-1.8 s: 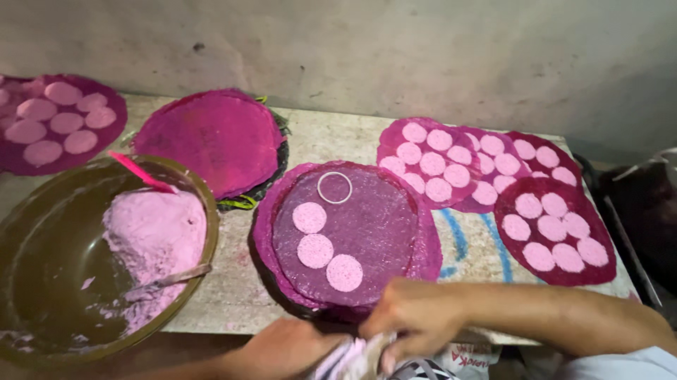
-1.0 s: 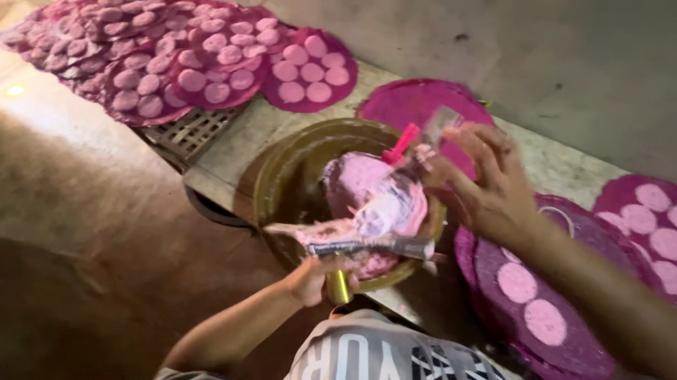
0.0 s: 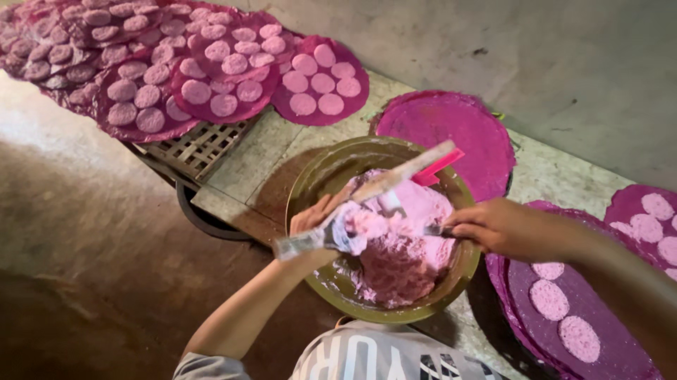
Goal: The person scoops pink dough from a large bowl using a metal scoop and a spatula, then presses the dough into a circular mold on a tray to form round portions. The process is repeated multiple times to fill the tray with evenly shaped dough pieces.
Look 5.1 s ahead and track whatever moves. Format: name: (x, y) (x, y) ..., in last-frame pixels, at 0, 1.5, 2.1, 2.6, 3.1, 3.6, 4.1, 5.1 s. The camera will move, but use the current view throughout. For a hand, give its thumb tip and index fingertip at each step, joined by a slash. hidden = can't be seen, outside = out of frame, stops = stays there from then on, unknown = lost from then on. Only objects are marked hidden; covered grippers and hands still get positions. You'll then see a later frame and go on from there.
metal dough press with wooden lever and brass nozzle: (347, 227) (313, 184) (333, 198) (352, 218) (346, 220) (331, 220) (331, 224) (329, 190)
metal spatula with wooden handle: (432, 229) (384, 235) (403, 224) (412, 214) (405, 224) (412, 226) (411, 232) (379, 226)
left hand: (356, 231)/(354, 192) (333, 189)/(319, 169) (337, 198)/(341, 174) (358, 213)/(346, 179) (363, 229)/(356, 196) (336, 208)/(350, 194) (356, 234)/(343, 194) (343, 200)/(332, 174)
right hand: (453, 234)/(442, 230) (403, 255)/(394, 241) (414, 243)/(404, 238) (437, 228)/(420, 215) (440, 244)/(425, 227) (465, 242)/(435, 218) (443, 250)/(424, 226) (396, 248)/(389, 227)

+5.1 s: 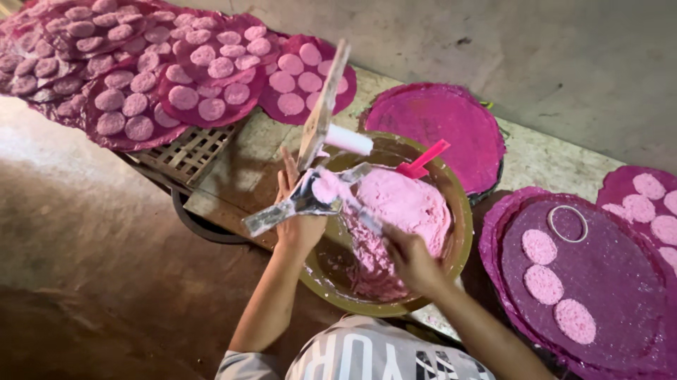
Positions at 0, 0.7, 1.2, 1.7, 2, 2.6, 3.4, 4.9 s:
metal dough press with wooden lever and brass nozzle: (316, 189) (314, 191) (306, 211) (455, 272) (576, 315) outside outside (654, 313)
metal spatula with wooden handle: (370, 222) (386, 233) (371, 225) (391, 234) (404, 240) (429, 251) stops
round purple mesh tray: (584, 281) (584, 281) (584, 281) (584, 281) (584, 281) (584, 281) (558, 284) (612, 272)
left hand: (332, 198)/(319, 172) (322, 197)/(313, 170) (314, 212)/(311, 197) (413, 298)/(414, 257) (547, 338)/(557, 310) outside (510, 213)/(513, 205) (605, 256)/(594, 232)
right hand: (386, 242)/(379, 222) (407, 245)/(393, 230) (410, 244)/(384, 220) (555, 248)/(517, 189) outside outside outside outside/(641, 353)

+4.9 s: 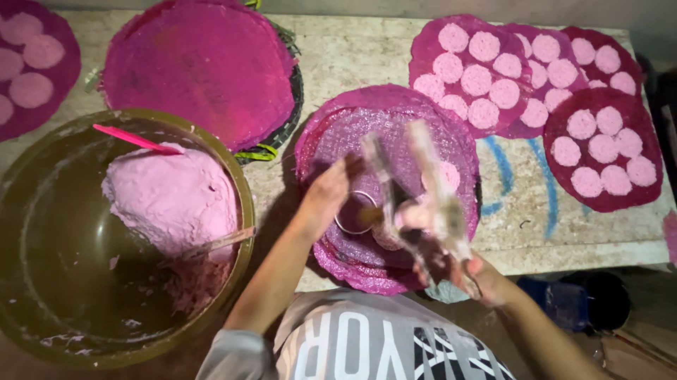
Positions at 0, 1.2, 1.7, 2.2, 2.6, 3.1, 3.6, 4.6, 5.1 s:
metal dough press with wooden lever and brass nozzle: (418, 214) (378, 193) (360, 195) (371, 187) (380, 195) (470, 189) (420, 180) (349, 149) (352, 155)
white ring mold: (355, 212) (355, 212) (355, 212) (355, 212) (355, 212) (353, 197) (338, 173) stops
left hand: (347, 192)/(352, 151) (295, 142)/(308, 140) (273, 132)/(291, 135) (284, 124)/(301, 128) (311, 150)/(323, 134) (352, 223)/(337, 157) (339, 159)/(331, 124) (263, 103)/(282, 116) (264, 104)/(282, 118)
right hand: (469, 262)/(419, 250) (411, 197)/(420, 227) (394, 200)/(397, 230) (402, 191)/(407, 220) (414, 217)/(400, 220) (506, 235)/(450, 211) (459, 207)/(421, 217) (377, 148)/(394, 169) (379, 150)/(393, 180)

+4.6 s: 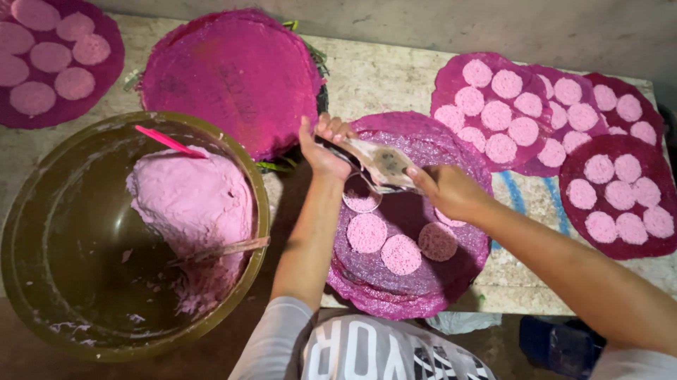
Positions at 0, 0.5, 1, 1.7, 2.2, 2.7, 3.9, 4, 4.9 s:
metal dough press with wooden lever and brass nozzle: (381, 169) (383, 176) (381, 163) (511, 209) (575, 240) (366, 374) outside outside outside
metal spatula with wooden handle: (224, 250) (224, 250) (224, 250) (224, 250) (224, 250) (224, 250) (224, 250) (210, 252) (191, 156)
white ring mold: (362, 194) (362, 194) (362, 194) (373, 191) (408, 199) (397, 212) stops
left hand: (304, 118)/(320, 132) (305, 118)/(321, 134) (304, 108)/(322, 121) (389, 210)/(364, 161) (416, 223)/(406, 207) (371, 357)/(384, 329) (20, 336)/(18, 316) (14, 314)/(3, 300) outside
right hand: (409, 171)/(422, 193) (411, 173)/(420, 204) (408, 168)/(416, 187) (538, 253)/(489, 237) (587, 289)/(531, 271) outside/(432, 350) (174, 244)/(165, 225) (196, 263)/(189, 250) (175, 187)/(182, 183)

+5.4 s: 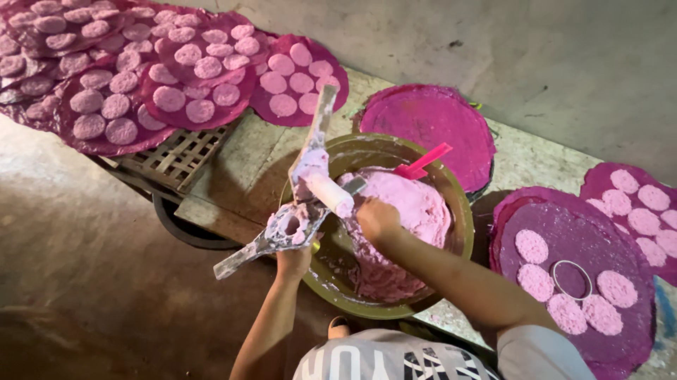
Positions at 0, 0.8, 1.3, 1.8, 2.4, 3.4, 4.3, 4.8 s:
metal dough press with wooden lever and brass nozzle: (295, 220) (326, 222) (338, 228) (328, 214) (354, 222) (348, 219) (325, 218) (318, 214)
metal spatula with wooden handle: (419, 195) (442, 233) (397, 236) (417, 221) (418, 225) (399, 223) (424, 228) (423, 221)
left hand: (312, 219)/(310, 211) (345, 216)/(338, 195) (346, 238)/(348, 225) (335, 210)/(346, 211) (360, 241)/(358, 209) (359, 237)/(351, 205) (347, 221)/(344, 204) (342, 222)/(326, 192)
right hand: (364, 217)/(367, 215) (462, 239)/(445, 238) (433, 247)/(415, 235) (453, 242)/(435, 224) (420, 234)/(409, 221) (428, 250)/(418, 229) (445, 256)/(427, 221) (466, 233)/(445, 217)

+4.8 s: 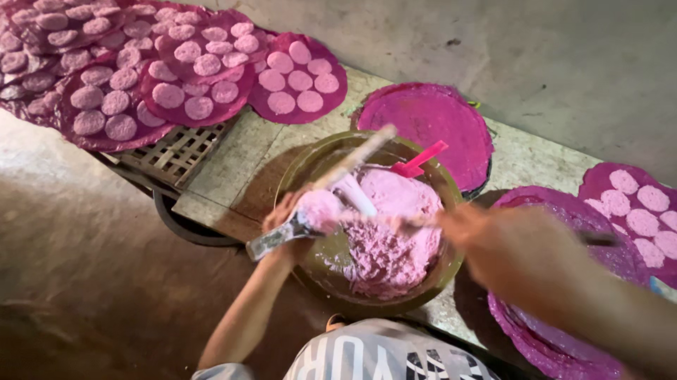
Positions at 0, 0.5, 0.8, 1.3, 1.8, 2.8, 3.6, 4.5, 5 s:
metal dough press with wooden lever and brass nozzle: (314, 213) (323, 214) (313, 212) (303, 183) (314, 190) (459, 283) (667, 319) (666, 268) (619, 258)
metal spatula with wooden handle: (418, 222) (386, 212) (373, 218) (355, 246) (369, 241) hidden (446, 248) stops
left hand: (338, 222)/(322, 192) (342, 216)/(334, 188) (329, 210)/(320, 194) (314, 185)/(305, 162) (326, 192)/(317, 161) (441, 315)/(453, 290) (652, 348)/(655, 311) (597, 203)/(606, 197) (545, 189)/(557, 194)
right hand: (457, 234)/(437, 218) (414, 223)/(399, 211) (399, 234)/(388, 212) (375, 258)/(364, 236) (387, 261)/(376, 236) (534, 261)/(517, 219) outside outside/(674, 308) (670, 269)/(638, 294)

